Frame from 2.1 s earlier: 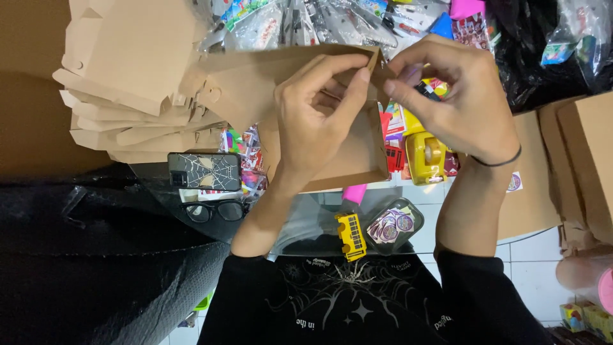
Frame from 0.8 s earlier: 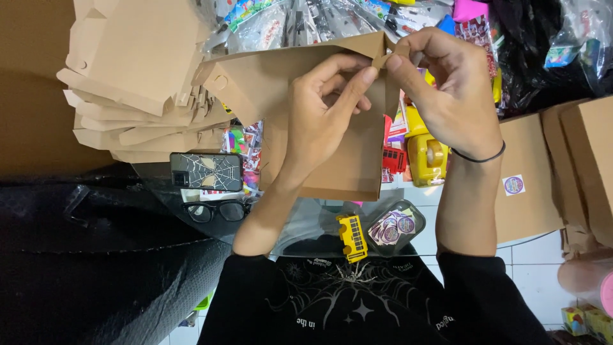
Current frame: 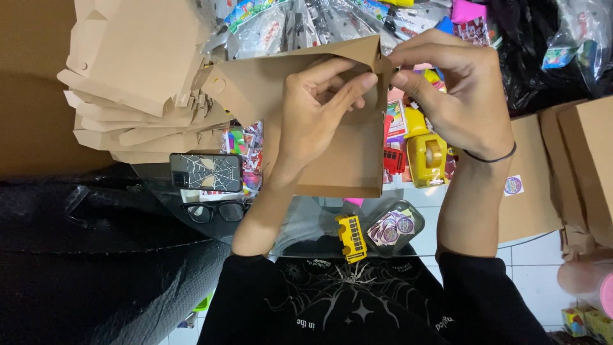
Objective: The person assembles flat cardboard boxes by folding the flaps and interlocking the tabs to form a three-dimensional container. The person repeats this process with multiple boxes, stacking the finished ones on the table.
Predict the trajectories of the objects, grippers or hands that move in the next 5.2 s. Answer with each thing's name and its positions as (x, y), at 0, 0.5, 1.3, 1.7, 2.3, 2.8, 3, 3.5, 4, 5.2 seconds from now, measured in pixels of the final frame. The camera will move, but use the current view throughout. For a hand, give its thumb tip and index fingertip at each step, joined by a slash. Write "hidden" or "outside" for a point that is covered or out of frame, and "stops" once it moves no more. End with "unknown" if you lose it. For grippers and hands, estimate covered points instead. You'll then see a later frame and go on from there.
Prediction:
open brown cardboard box with hinged lid: (310, 117) (308, 117) (311, 113) (308, 115) (310, 116) (312, 114) (309, 115) (309, 120) (346, 104) (367, 100)
left hand: (372, 80)/(371, 80) (373, 81)/(372, 75) (385, 86)/(381, 86) (375, 77)/(375, 85) (380, 84)/(378, 84) (388, 76)/(370, 67) (388, 81)/(387, 72) (390, 84)/(391, 80) (298, 86)/(222, 1) (312, 70)/(307, 47)
right hand: (390, 74)/(389, 67) (379, 97)/(383, 68) (370, 89)/(390, 63) (388, 60)/(387, 32) (386, 56)/(388, 54) (389, 57)/(392, 55) (391, 58)/(396, 50) (401, 49)/(396, 63) (444, 16)/(449, 15) (341, 71)/(345, 74)

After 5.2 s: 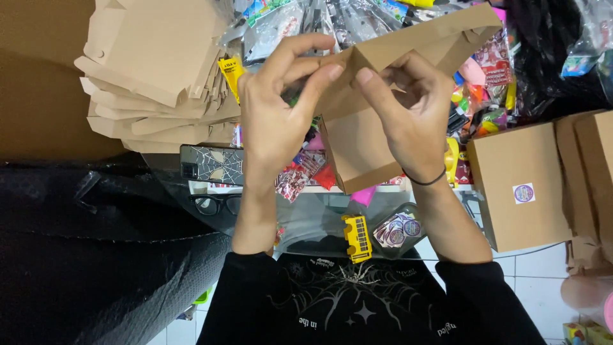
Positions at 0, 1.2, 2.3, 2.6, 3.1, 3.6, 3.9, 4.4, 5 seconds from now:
open brown cardboard box with hinged lid: (388, 101) (393, 94) (396, 96) (398, 94) (403, 95) (402, 95) (382, 89) (365, 84) (364, 78)
left hand: (335, 67)/(331, 44) (354, 62)/(359, 58) (356, 72)/(358, 64) (372, 80)/(366, 67) (382, 78)/(372, 26) (382, 84)/(372, 30) (333, 48)/outside (296, 36)/(300, 9) (289, 22)/outside
right hand: (363, 70)/(366, 73) (372, 71)/(378, 69) (363, 79)/(368, 78) (375, 72)/(376, 73) (379, 66)/(375, 65) (382, 65)/(378, 71) (408, 64)/(406, 68) (454, 34)/(446, 4) (454, 29)/(448, 19)

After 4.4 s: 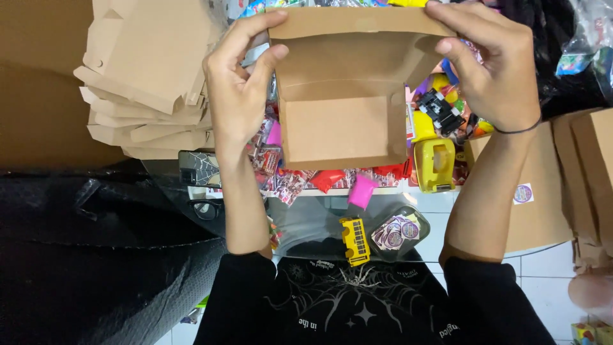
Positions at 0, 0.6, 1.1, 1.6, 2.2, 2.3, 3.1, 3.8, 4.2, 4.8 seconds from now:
open brown cardboard box with hinged lid: (352, 88) (352, 83) (355, 86) (350, 103) (357, 111) (356, 111) (352, 114) (360, 122) (368, 108) (365, 96)
left hand: (282, 43)/(284, 17) (274, 30)/(275, 0) (255, 38)/(276, 5) (273, 66)/(309, 41) (267, 46)/(300, 51) (257, 39)/(296, 51) (256, 37)/(296, 50) (263, 31)/(303, 46) (259, 48)/(315, 41) (289, 44)/(304, 17)
right hand: (438, 37)/(430, 8) (441, 32)/(434, 22) (460, 34)/outside (447, 79)/(437, 32) (458, 83)/(436, 49) (510, 60)/(432, 42) (470, 74)/(422, 32) (488, 66)/(444, 57) (512, 36)/(464, 31) (459, 25)/(438, 4)

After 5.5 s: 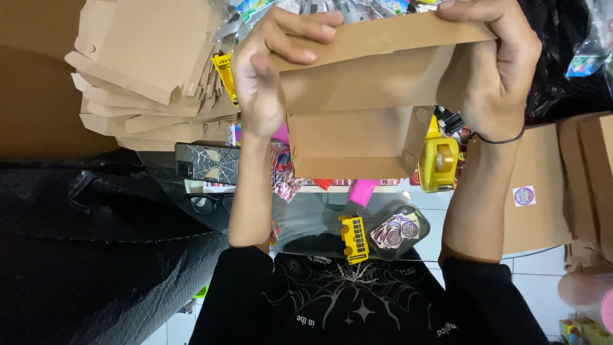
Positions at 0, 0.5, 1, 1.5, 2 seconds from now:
open brown cardboard box with hinged lid: (366, 100) (364, 100) (357, 93) (352, 86) (356, 91)
left hand: (256, 63)/(307, 63) (248, 32)/(288, 56) (231, 27)/(279, 48) (228, 23)/(279, 42) (264, 6)/outside
right hand: (479, 37)/(447, 18) (473, 45)/(437, 19) (480, 40)/outside (438, 34)/outside (425, 54)/(454, 39)

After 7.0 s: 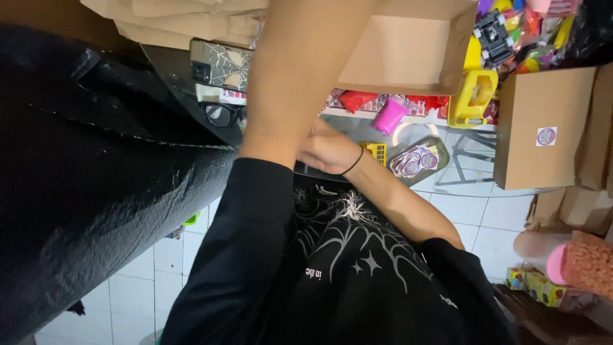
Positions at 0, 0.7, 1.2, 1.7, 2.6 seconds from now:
small black plastic bag: hidden hidden (352, 154) (421, 112) (424, 37)
right hand: (286, 138)/(279, 113) (275, 94)/(265, 68) (379, 194)/(378, 109) (516, 74)/(516, 70) (497, 48)/(525, 21)

